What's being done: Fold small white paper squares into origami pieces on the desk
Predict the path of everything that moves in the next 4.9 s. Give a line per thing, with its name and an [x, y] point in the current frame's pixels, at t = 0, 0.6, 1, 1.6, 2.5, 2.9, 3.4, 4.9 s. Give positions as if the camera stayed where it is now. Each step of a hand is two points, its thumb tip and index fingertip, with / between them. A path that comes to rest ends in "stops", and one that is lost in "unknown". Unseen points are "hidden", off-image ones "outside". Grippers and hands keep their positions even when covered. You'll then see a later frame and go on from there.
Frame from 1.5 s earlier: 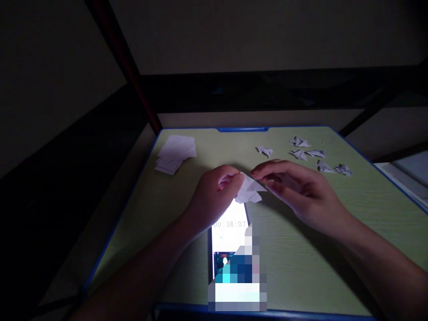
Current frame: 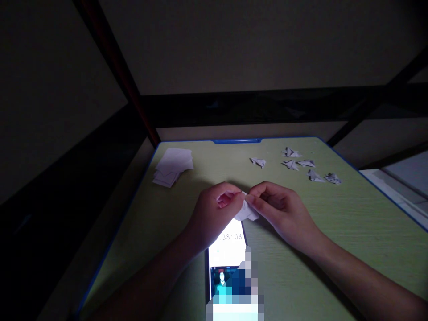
left hand: [242, 197]/[244, 200] [240, 197]/[240, 202] [237, 193]/[238, 204] [242, 199]/[241, 204] [243, 197]/[243, 201] [247, 198]/[245, 206] [249, 206]/[243, 218] [245, 197]/[240, 212]
right hand: [247, 201]/[249, 205] [241, 205]/[244, 215] [240, 207]/[240, 214] [241, 216]/[243, 219] [243, 209]/[244, 211] [250, 200]/[252, 208] [251, 198]/[253, 205] [252, 197]/[251, 189]

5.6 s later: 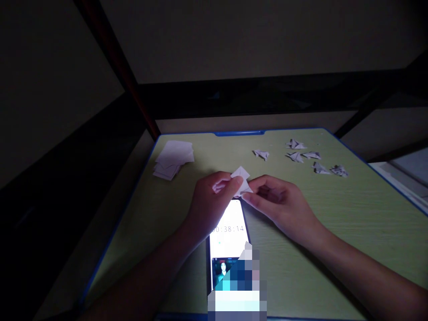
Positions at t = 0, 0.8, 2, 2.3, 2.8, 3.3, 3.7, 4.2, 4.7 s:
partly folded white origami paper: [241, 181] [245, 181] [250, 185] [245, 189] [247, 195] [245, 194] [244, 197] [244, 193] [245, 190]
left hand: [241, 181]/[238, 194] [247, 193]/[247, 188] [248, 189]/[250, 191] [242, 189]/[240, 198] [247, 192]/[248, 199] [246, 193]/[245, 200] [244, 194]/[243, 203] [246, 191]/[244, 200] [245, 187]/[247, 198]
right hand: [244, 198]/[246, 195] [248, 191]/[255, 200] [250, 195]/[257, 207] [250, 195]/[256, 203] [255, 192]/[247, 180] [251, 195]/[247, 187] [252, 193]/[252, 195] [254, 194]/[253, 197] [249, 192]/[251, 193]

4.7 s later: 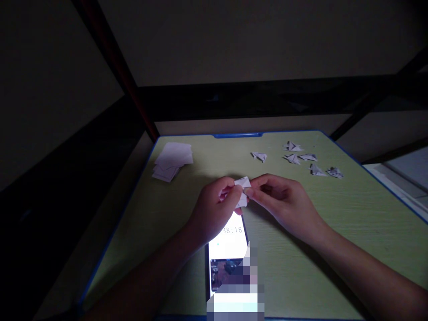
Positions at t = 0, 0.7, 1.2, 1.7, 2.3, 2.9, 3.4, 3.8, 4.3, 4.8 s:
left hand: [243, 188]/[245, 199] [241, 190]/[237, 200] [242, 189]/[238, 201] [243, 194]/[241, 205] [241, 195]/[237, 204] [238, 192]/[238, 200] [243, 191]/[246, 194] [242, 191]/[243, 192] [240, 190]/[243, 190] [236, 186]/[235, 186]

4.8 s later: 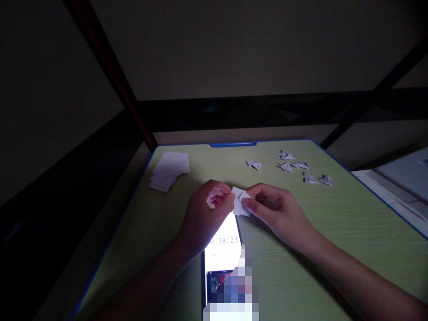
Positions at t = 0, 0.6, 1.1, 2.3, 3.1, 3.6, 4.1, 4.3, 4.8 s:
left hand: [232, 196]/[231, 196] [237, 202]/[239, 192] [237, 205]/[241, 205] [241, 201]/[242, 202] [240, 200]/[239, 203] [241, 200]/[242, 203] [239, 200]/[239, 208] stops

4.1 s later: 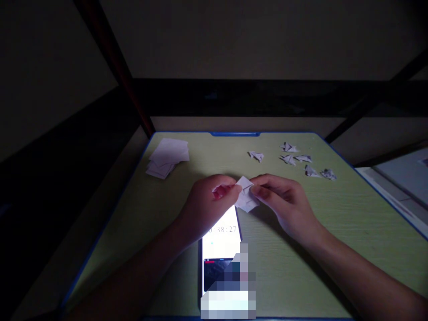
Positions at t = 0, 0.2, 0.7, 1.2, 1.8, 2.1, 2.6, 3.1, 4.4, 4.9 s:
partly folded white origami paper: [245, 193] [246, 193] [243, 192] [243, 191] [241, 194] [243, 195] [247, 195] [244, 194] [238, 187] [234, 191]
left hand: [239, 190]/[239, 197] [239, 189]/[239, 195] [238, 187]/[238, 195] [238, 187]/[239, 197] [235, 187]/[235, 196] [236, 190]/[235, 199] [240, 192]/[239, 196] [234, 190]/[233, 195] [233, 183]/[236, 179] [217, 171]/[219, 168]
right hand: [251, 188]/[246, 193] [249, 188]/[245, 193] [246, 188]/[240, 190] [247, 187]/[240, 188] [243, 192]/[242, 194] [243, 195]/[244, 195] [245, 193]/[247, 195] [245, 191]/[248, 199] [247, 192]/[241, 187] [240, 198]/[235, 183]

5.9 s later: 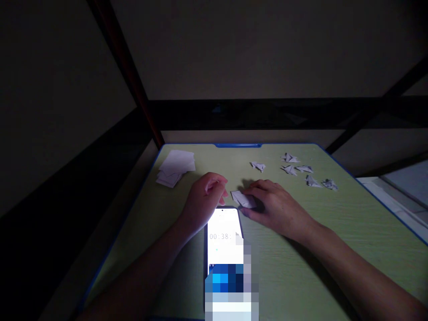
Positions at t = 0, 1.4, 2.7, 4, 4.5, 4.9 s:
partly folded white origami paper: [243, 200] [249, 194] [245, 204] [240, 201] stops
left hand: [225, 184]/[226, 185] [239, 190]/[242, 187] [243, 199]/[245, 197] [241, 196]/[241, 191] [240, 200]/[240, 194] [238, 198]/[240, 201]
right hand: [245, 209]/[243, 194] [253, 197]/[239, 195] [250, 200]/[250, 198] [253, 204]/[244, 192] [248, 202]/[247, 205] [247, 204]/[245, 205]

